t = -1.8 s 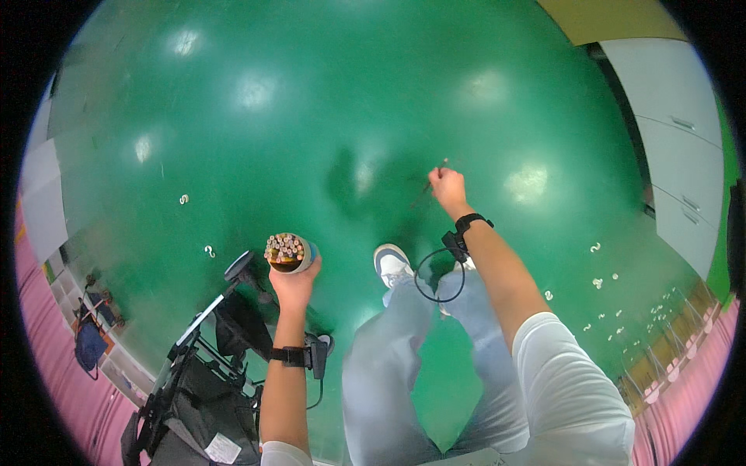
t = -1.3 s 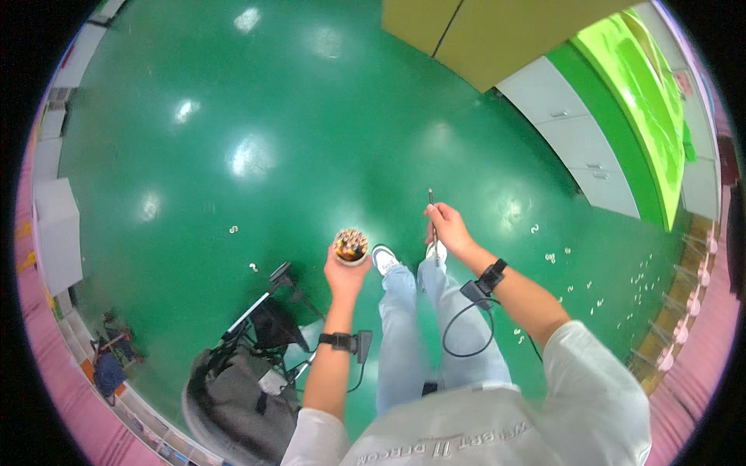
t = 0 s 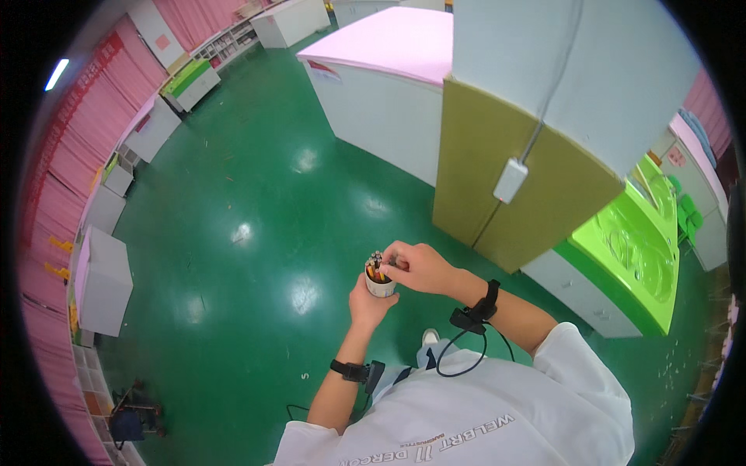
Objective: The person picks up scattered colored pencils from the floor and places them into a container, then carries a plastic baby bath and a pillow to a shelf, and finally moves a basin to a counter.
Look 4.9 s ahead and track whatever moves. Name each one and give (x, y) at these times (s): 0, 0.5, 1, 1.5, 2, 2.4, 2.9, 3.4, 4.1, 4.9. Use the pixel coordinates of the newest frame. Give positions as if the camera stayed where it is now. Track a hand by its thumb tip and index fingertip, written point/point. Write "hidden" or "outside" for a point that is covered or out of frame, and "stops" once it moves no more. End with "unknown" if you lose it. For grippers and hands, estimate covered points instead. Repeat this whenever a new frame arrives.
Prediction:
cylindrical colored pencil container: (380, 277) (330, 180) (306, 127) (316, 114) (301, 113) (279, 107) (256, 113) (238, 105) (209, 125) (208, 169)
left hand: (396, 294)/(376, 273) (345, 187)/(329, 174) (320, 136)/(309, 130) (316, 127)/(322, 138) (313, 116)/(314, 121) (310, 127)/(308, 132) (268, 135)/(270, 138) (257, 133)/(260, 136) (219, 137)/(211, 141) (215, 163)/(209, 169)
right hand: (386, 273)/(388, 259) (338, 181)/(335, 148) (299, 130)/(299, 121) (307, 111)/(312, 109) (292, 112)/(302, 107) (269, 105)/(281, 100) (248, 111)/(257, 107) (232, 103)/(238, 101) (206, 128)/(208, 125) (244, 143)/(248, 144)

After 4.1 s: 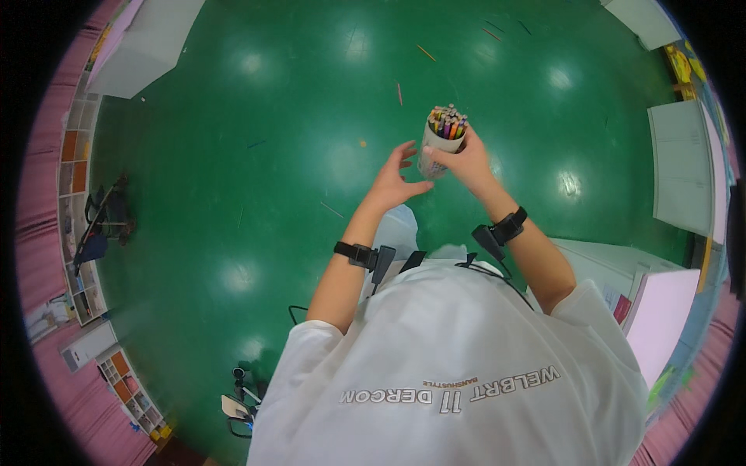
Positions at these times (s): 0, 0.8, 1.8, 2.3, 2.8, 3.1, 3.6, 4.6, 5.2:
cylindrical colored pencil container: (441, 142) (359, 135) (355, 147) (364, 134) (371, 133) (379, 156) (374, 250) (358, 243) (360, 246)
pink pencil: (399, 94) (399, 94) (422, 130) (373, 82) hidden hidden hidden hidden hidden
gray pencil: (331, 210) (331, 210) (331, 210) (331, 210) (331, 210) (331, 210) (331, 210) (344, 199) (347, 202)
left hand: (429, 186)/(411, 146) (380, 139)/(362, 130) (366, 152)/(354, 144) (373, 140)/(358, 131) (382, 137)/(361, 132) (393, 150)/(372, 155) (383, 242)/(366, 250) (367, 233)/(356, 240) (368, 238)/(356, 246)
right hand: (429, 150)/(441, 124) (454, 120)/(457, 125) (424, 127)/(430, 131) (381, 79)/(383, 85) (377, 126)/(371, 107) (394, 113)/(396, 115) (399, 191)/(406, 188) (381, 189)/(392, 190) (382, 185)/(390, 188)

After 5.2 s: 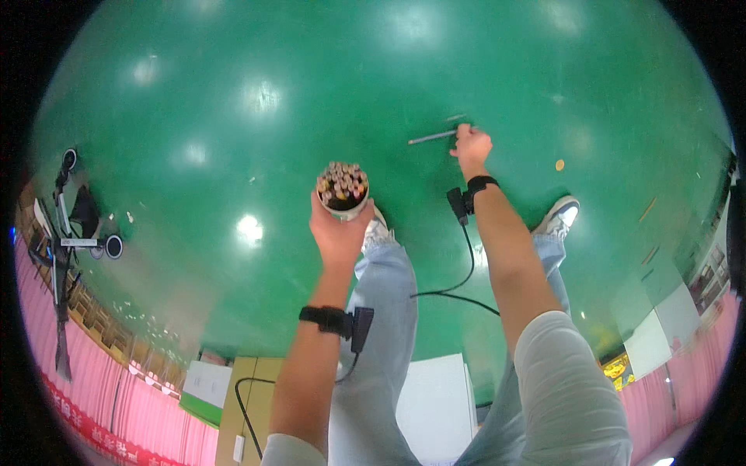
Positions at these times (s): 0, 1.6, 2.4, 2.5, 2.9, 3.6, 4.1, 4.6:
cylindrical colored pencil container: (343, 191) hidden outside outside outside hidden hidden hidden

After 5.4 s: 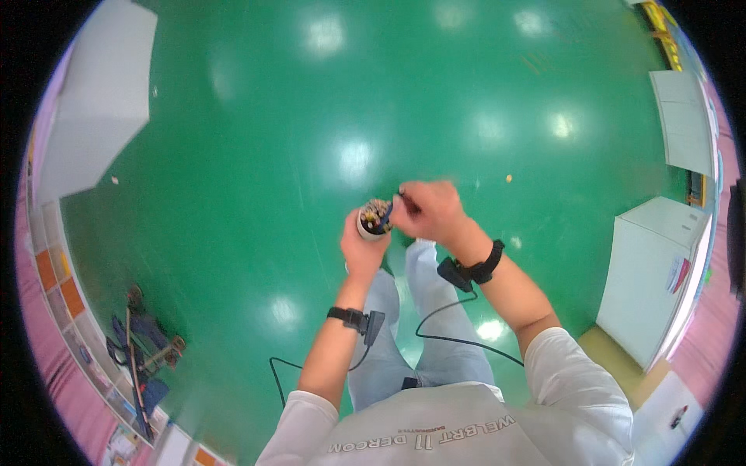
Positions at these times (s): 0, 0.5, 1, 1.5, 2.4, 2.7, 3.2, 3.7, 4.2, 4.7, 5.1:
cylindrical colored pencil container: (374, 220) (457, 136) (510, 26) outside outside outside outside outside (525, 4) (498, 14) (522, 14)
orange-yellow pencil: (527, 75) (527, 75) (527, 75) (527, 75) (527, 75) (527, 75) (527, 75) (527, 75) (527, 75) (504, 83) (556, 44)
left hand: (385, 229)/(362, 209) (461, 173)/(430, 135) (523, 62)/(499, 26) outside outside outside outside (570, 7)/outside (532, 14)/(526, 2) (502, 22)/(501, 11) (526, 22)/(522, 11)
right hand: (399, 194)/(405, 190) (518, 203)/(537, 164) (555, 75)/(556, 52) (644, 129)/(643, 129) (650, 127)/(649, 128) (647, 108)/(647, 111) (623, 81)/(622, 85) (575, 85)/(572, 89) (525, 81)/(525, 82) (499, 86)/(500, 88) (558, 46)/(558, 52)

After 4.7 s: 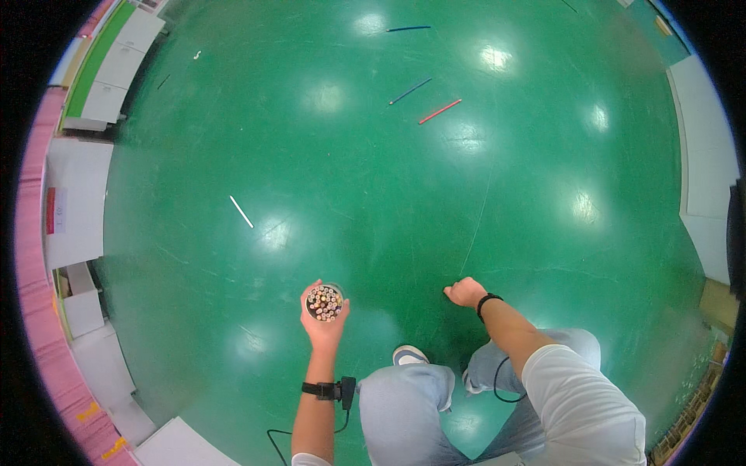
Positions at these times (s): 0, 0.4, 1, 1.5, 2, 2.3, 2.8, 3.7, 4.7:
cylindrical colored pencil container: (325, 303) (337, 302) (476, 102) outside (339, 97) (341, 136) (330, 97) (403, 40) (327, 63)
orange-yellow pencil: (452, 288) (447, 239) hidden hidden hidden hidden hidden hidden hidden
red pencil: (441, 112) (441, 112) (441, 112) (441, 112) (441, 112) (441, 112) (448, 125) outside hidden
slate blue pencil: (410, 91) (410, 91) (410, 91) (410, 91) (410, 91) (410, 91) (410, 91) hidden (431, 100)
left hand: (346, 302)/(320, 285) (360, 309)/(328, 287) (632, 275)/(331, 11) outside (375, 100)/(330, 79) (364, 139)/(338, 121) (351, 103)/(336, 94) (411, 52)/(394, 36) (347, 75)/(326, 63)
right hand: (452, 293)/(456, 291) (452, 215)/(464, 221) unknown

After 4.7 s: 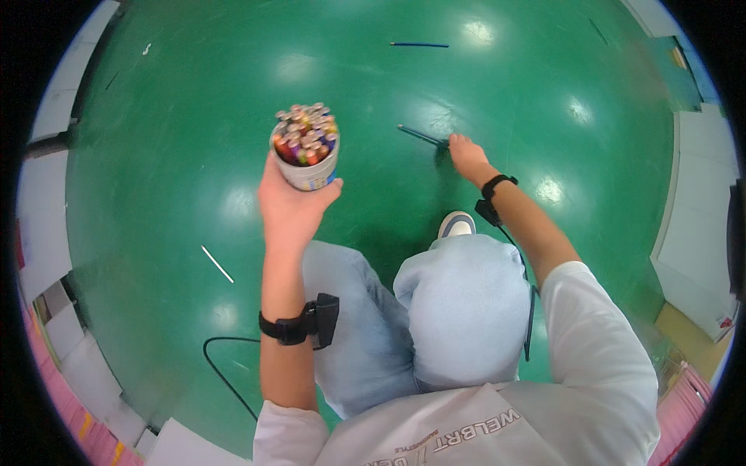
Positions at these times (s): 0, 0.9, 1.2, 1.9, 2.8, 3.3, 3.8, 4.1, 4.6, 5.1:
cylindrical colored pencil container: (307, 151) (371, 152) (368, 157) (235, 145) (291, 107) (282, 88) (219, 124) (151, 316) (226, 434) (222, 434)
slate blue pencil: (423, 136) (436, 92) hidden hidden hidden hidden hidden hidden hidden hidden
dark blue pencil: (420, 44) (420, 44) (420, 44) (420, 44) (395, 20) (246, 28) hidden hidden hidden hidden
white pencil: (217, 263) (217, 263) (217, 263) (217, 263) (217, 263) (217, 263) (217, 263) (217, 263) (217, 263) (239, 223)
left hand: (336, 179)/(303, 147) (381, 181)/(352, 144) (381, 185)/(351, 144) (273, 158)/(241, 138) (300, 121)/(275, 105) (289, 106)/(259, 87) (253, 126)/(216, 121) (174, 282)/(135, 286) (236, 417)/(224, 423) (230, 418)/(221, 421)
right hand: (455, 149)/(454, 142) (489, 33)/(479, 31) (368, 157)/(330, 108) (451, 68)/(453, 58) (425, 4)/(426, 9) outside (242, 8)/(223, 23) (263, 8)/(269, 31) (248, 147)/(246, 140) (244, 238)/(240, 238)

